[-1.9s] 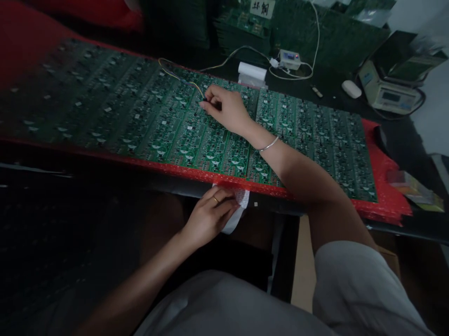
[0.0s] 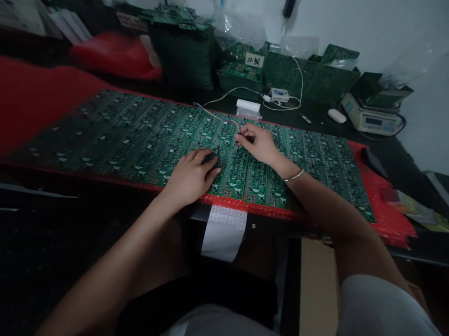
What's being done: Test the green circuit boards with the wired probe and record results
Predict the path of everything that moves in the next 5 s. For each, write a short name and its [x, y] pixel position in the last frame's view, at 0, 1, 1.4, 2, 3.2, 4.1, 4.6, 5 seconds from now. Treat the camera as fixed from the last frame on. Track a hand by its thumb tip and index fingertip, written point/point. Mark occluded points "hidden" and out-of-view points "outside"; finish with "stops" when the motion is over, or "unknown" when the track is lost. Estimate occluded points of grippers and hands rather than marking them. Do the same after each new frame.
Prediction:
wired test probe: [241, 133] [229, 135] [230, 135] [235, 130] [251, 139] [251, 139] [257, 134] [260, 135]
small white sticker: hidden hidden hidden [234, 184] [245, 164] stops
left hand: [218, 169]/[219, 161] [224, 185]/[227, 179] [240, 226]/[243, 225] [230, 182]/[233, 184] [231, 194]/[237, 184] [240, 228]/[244, 230] [252, 162]/[254, 166] [258, 171]/[258, 167]
right hand: [232, 136]/[240, 139] [225, 140]/[228, 141] [225, 139]/[229, 140] [228, 133]/[232, 135] [246, 142]/[251, 144] [244, 143]/[248, 143] [250, 135]/[253, 138] [253, 134]/[258, 138]

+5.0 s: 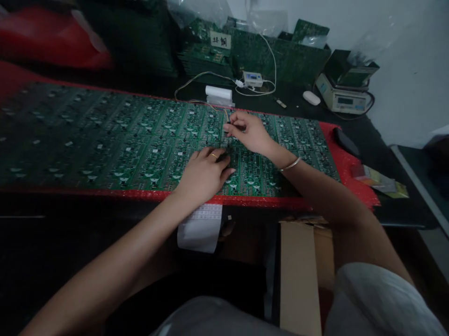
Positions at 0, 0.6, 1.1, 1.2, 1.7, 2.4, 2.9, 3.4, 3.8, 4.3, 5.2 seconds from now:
wired test probe: [229, 123] [241, 132] [241, 134] [241, 133] [241, 134] [246, 129] [264, 133] [263, 135] [263, 135] [261, 134] [284, 137]
small white sticker: hidden hidden hidden hidden hidden hidden [181, 206] [247, 157] [250, 156] [242, 156] [228, 156]
left hand: [230, 163]/[231, 159] [211, 196]/[215, 182] [181, 227]/[173, 228] [185, 229]/[180, 231] [182, 235]/[179, 233] [180, 223]/[186, 225] [179, 208]/[182, 207] [245, 155]/[244, 158] [246, 155]/[247, 157] [253, 168]/[251, 163] [197, 205]/[204, 201]
right hand: [221, 123]/[228, 127] [236, 135]/[242, 137] [237, 137]/[241, 138] [237, 138]/[241, 138] [236, 139]/[241, 138] [241, 132]/[244, 132] [260, 138]/[263, 138] [259, 138]/[263, 139] [257, 138]/[262, 139] [256, 138]/[260, 139] [280, 140]/[282, 140]

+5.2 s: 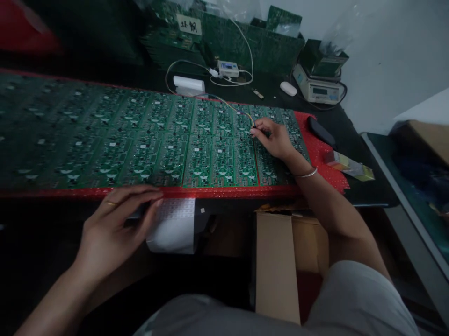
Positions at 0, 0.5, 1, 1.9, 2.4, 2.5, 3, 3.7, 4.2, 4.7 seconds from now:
wired test probe: [254, 127] [253, 128] [254, 128] [252, 127] [275, 127] [275, 127] [276, 126] [278, 128] [276, 127] [273, 126]
small white sticker: hidden hidden [150, 224] hidden hidden hidden [242, 151] stops
small white sticker: hidden hidden hidden hidden hidden hidden hidden hidden [163, 218] [226, 175]
left hand: [156, 202]/[164, 197] [152, 221]/[156, 218] [146, 219]/[150, 219] [241, 154]/[242, 151] [242, 170]/[245, 155] [233, 179]/[241, 160] [147, 217]/[156, 198] [158, 220]/[161, 218] [154, 219]/[161, 220] [225, 173]/[228, 176]
right hand: [249, 130]/[253, 131] [250, 132]/[255, 133] [248, 131]/[253, 131] [248, 129]/[251, 129] [273, 130]/[273, 130] [272, 130]/[272, 130] [271, 130]/[272, 131] [271, 130]/[276, 134] [273, 130]/[273, 131] [270, 130]/[270, 130]

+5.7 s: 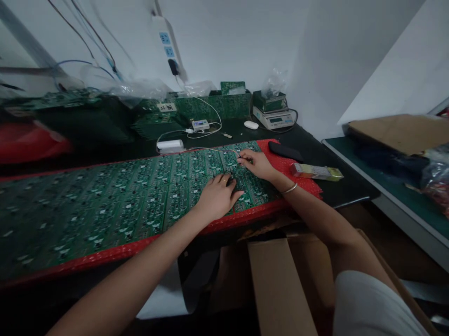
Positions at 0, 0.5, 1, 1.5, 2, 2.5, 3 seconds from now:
wired test probe: [239, 157] [254, 155] [253, 158] [255, 156] [258, 154] stops
left hand: [240, 192]/[235, 184] [229, 212]/[226, 192] [142, 273]/[153, 246] [152, 278]/[157, 271] [151, 280]/[156, 274] [151, 282]/[160, 271] [150, 279]/[156, 273]
right hand: [239, 160]/[241, 161] [251, 159]/[253, 159] [253, 160]/[255, 159] [252, 165]/[258, 163] [254, 165]/[261, 160] [254, 167]/[257, 158] [255, 165]/[262, 156]

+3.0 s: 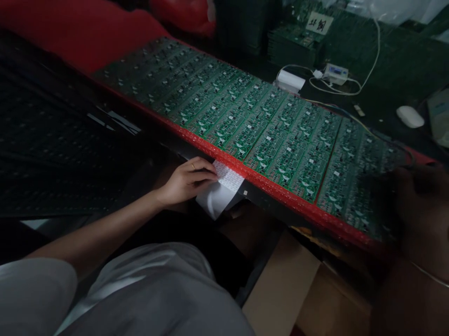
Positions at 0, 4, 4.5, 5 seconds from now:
wired test probe: [412, 164] [420, 173] stops
right hand: [393, 176]/[397, 169] [413, 175]/[413, 172] [416, 173]/[413, 172] [410, 179]/[410, 176]

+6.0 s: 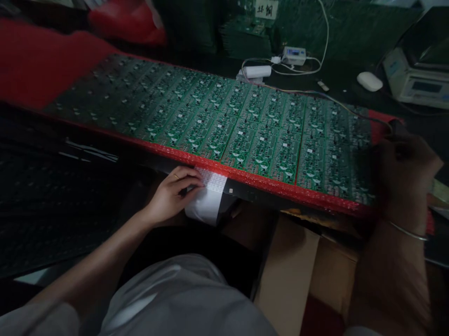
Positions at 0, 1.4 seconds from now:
left hand: [202, 186]/[204, 188] [349, 152]/[346, 152]

